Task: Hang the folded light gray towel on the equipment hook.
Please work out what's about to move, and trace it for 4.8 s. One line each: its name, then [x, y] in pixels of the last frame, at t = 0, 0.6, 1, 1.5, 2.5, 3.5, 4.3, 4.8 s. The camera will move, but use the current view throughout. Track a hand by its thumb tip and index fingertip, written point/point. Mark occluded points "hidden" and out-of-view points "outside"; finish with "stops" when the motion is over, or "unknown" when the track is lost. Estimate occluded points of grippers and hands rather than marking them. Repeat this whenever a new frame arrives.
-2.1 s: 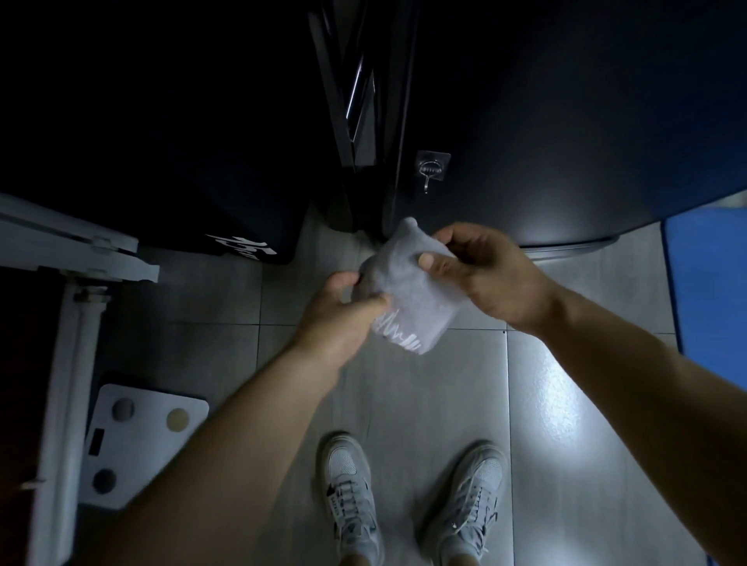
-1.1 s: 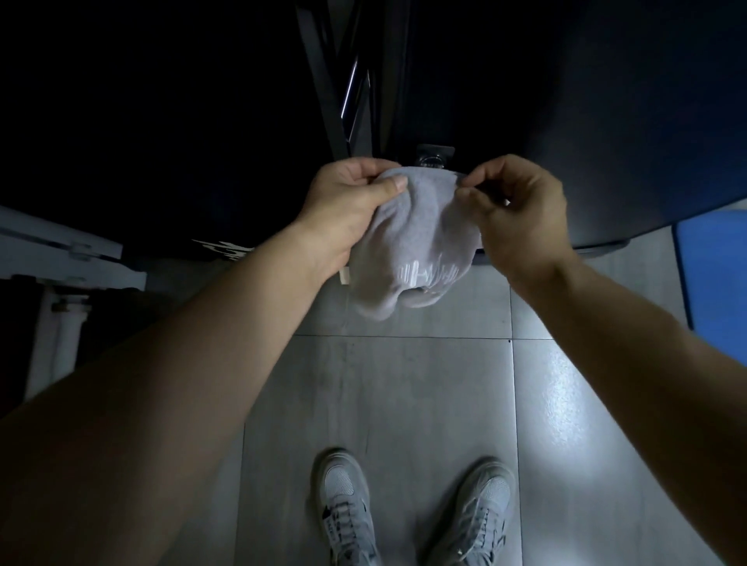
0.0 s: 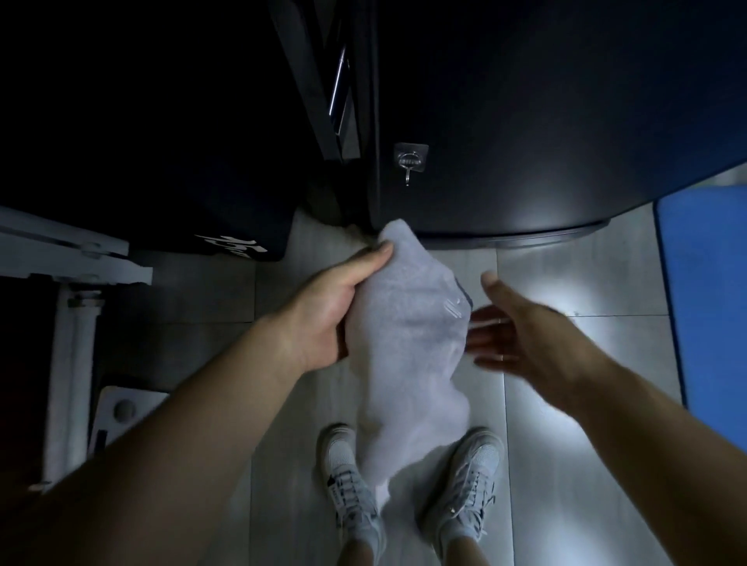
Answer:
light gray towel: [406, 344] [445, 353] [451, 324] [438, 294] [393, 262] [396, 208] [407, 208] [408, 212]
left hand: [396, 250]/[418, 270] [418, 316]/[445, 320] [425, 306]/[445, 310] [424, 297]/[413, 254] [389, 232]/[399, 211] [371, 164]/[357, 172] [380, 179]/[381, 178] [395, 209]/[397, 174]
right hand: [481, 280]/[464, 322] [489, 319]/[456, 309] [501, 312]/[454, 291] [493, 327]/[484, 293] [419, 247]/[422, 242] [437, 186]/[445, 172] [424, 189]/[428, 186] [425, 205]/[414, 176]

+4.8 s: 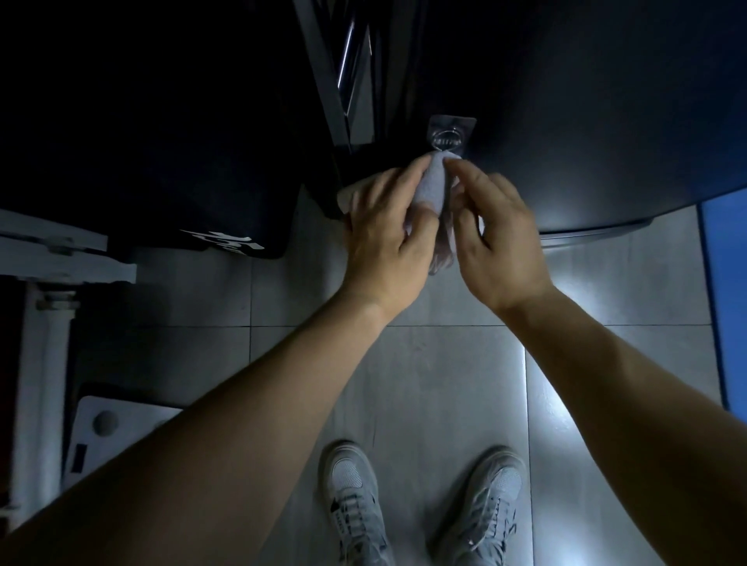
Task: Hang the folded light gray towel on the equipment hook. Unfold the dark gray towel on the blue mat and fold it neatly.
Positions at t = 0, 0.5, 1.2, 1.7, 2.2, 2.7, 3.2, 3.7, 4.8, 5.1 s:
light gray towel: [437, 205] [445, 221] [447, 224] [447, 224] hidden hidden hidden hidden hidden hidden
left hand: [424, 202]/[426, 157] [430, 180]/[425, 170] [430, 195]/[409, 171] unknown
right hand: [463, 197]/[449, 160] [469, 203]/[451, 167] [584, 310]/[580, 270] unknown

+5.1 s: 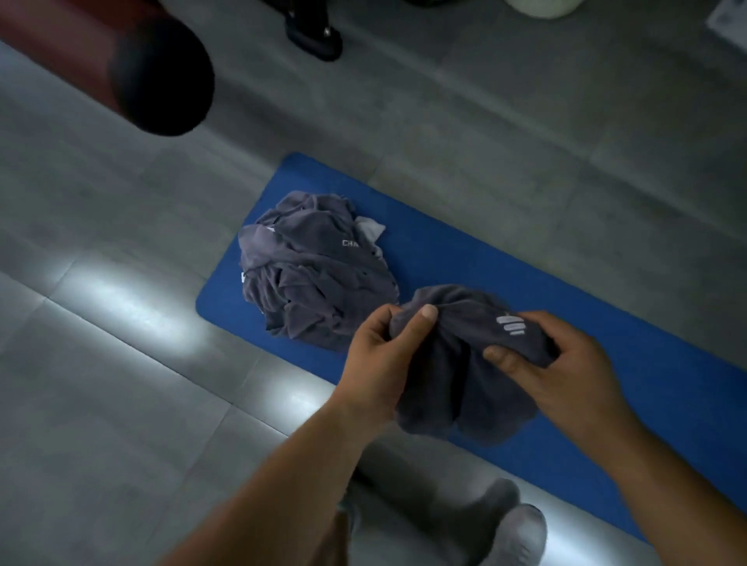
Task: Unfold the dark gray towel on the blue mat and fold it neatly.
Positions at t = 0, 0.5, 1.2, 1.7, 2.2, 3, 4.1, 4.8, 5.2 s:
dark gray towel with white logo: [467, 359] [711, 436] [618, 435] [630, 437] [668, 428] [620, 416] [597, 402] [530, 372] [496, 358]
left hand: [433, 315]/[416, 337] [712, 421]/[695, 430] [586, 400]/[564, 387] [633, 403]/[616, 388] [696, 379]/[684, 377] [578, 336]/[567, 324] [485, 350]/[483, 359] [408, 368]/[418, 370] [398, 361]/[382, 361]
right hand: [488, 353]/[495, 327] [745, 452]/outside [625, 396]/[624, 390] [629, 385]/[636, 393] [718, 409]/[701, 398] [656, 421]/[661, 418] [642, 350]/[644, 351] [532, 274]/[528, 268] [462, 269]/[462, 253]

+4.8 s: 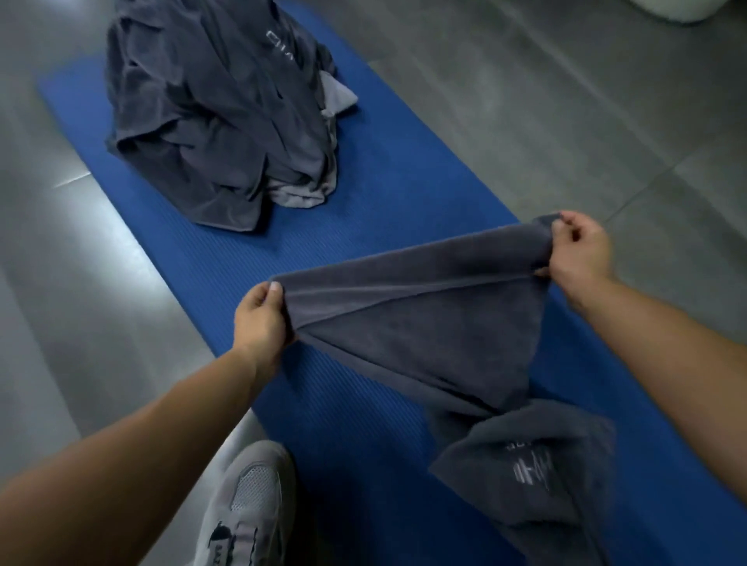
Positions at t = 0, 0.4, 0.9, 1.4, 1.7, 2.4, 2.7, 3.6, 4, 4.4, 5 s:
dark gray towel with white logo: [490, 379] [438, 340] [449, 355] [454, 350] [451, 340] [480, 357] [495, 375] [604, 501] [635, 558] outside [634, 549]
left hand: [278, 283]/[293, 293] [273, 272]/[251, 266] [438, 294]/[441, 293] [497, 306]/[504, 303] [483, 297]/[491, 289] [557, 309]/[553, 312] [598, 388]/[598, 381] outside/[740, 541] outside/[737, 542] outside outside
right hand: [560, 214]/[554, 211] [445, 194]/[457, 175] [486, 308]/[494, 310] [500, 324]/[522, 332] [530, 372]/[545, 391] [562, 405]/[565, 431] [599, 416]/[628, 439] outside outside outside outside

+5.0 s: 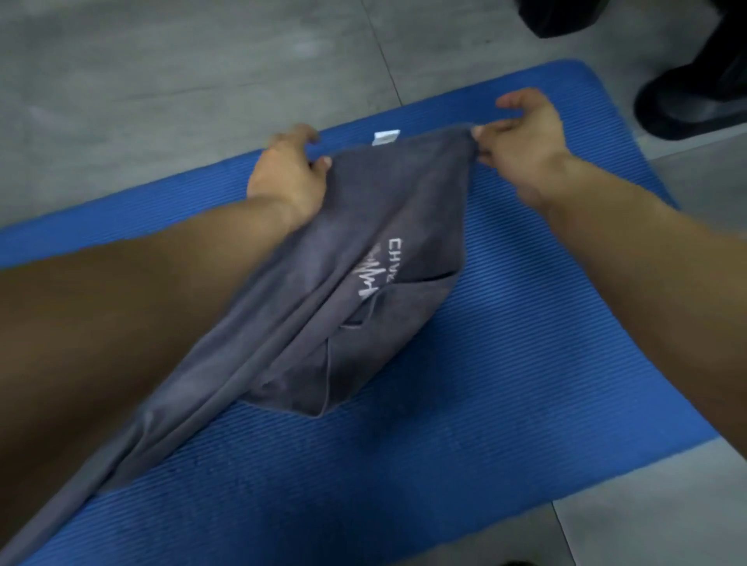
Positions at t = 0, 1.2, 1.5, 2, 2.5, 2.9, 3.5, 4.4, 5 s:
dark gray towel with white logo: [303, 309] [195, 345] [217, 347] [256, 359] [255, 362] [255, 362] [236, 363] [90, 407] [42, 426]
left hand: [327, 157]/[315, 141] [313, 326]/[303, 290] [344, 334]/[326, 293] [361, 352]/[329, 296] [364, 335]/[333, 280] [176, 279]/[168, 260] [95, 270]/[74, 266] outside outside
right hand: [476, 127]/[498, 104] [358, 312]/[382, 322] [461, 327]/[487, 338] [595, 344]/[580, 336] [489, 382]/[500, 318] [361, 282]/[355, 266] [247, 222]/[255, 223] outside outside

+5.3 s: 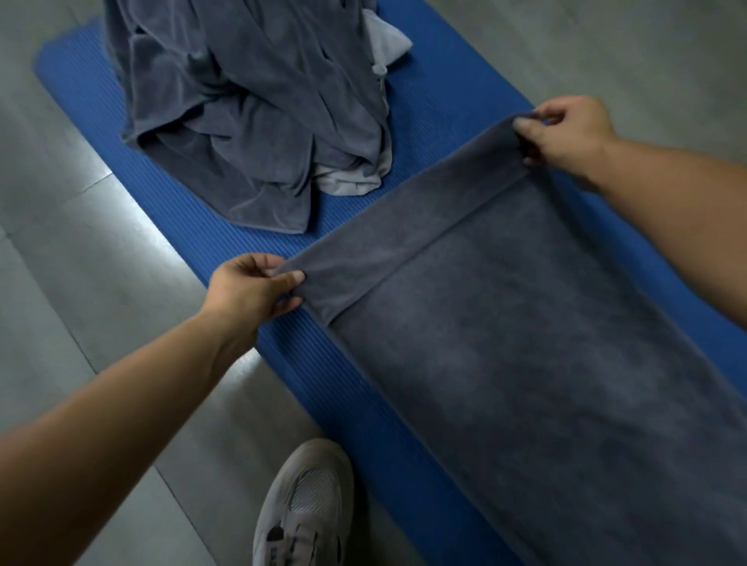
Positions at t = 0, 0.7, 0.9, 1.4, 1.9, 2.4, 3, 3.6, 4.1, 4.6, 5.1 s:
dark gray towel with white logo: [560, 373] [714, 559] outside outside outside outside outside outside outside outside outside
left hand: [302, 275]/[290, 266] outside outside outside outside [555, 550]/[539, 548] [500, 534]/[513, 542] outside outside outside outside
right hand: [516, 123]/[522, 131] outside outside outside outside [726, 426]/[727, 402] [701, 348]/[707, 355] outside outside outside outside/[745, 445]

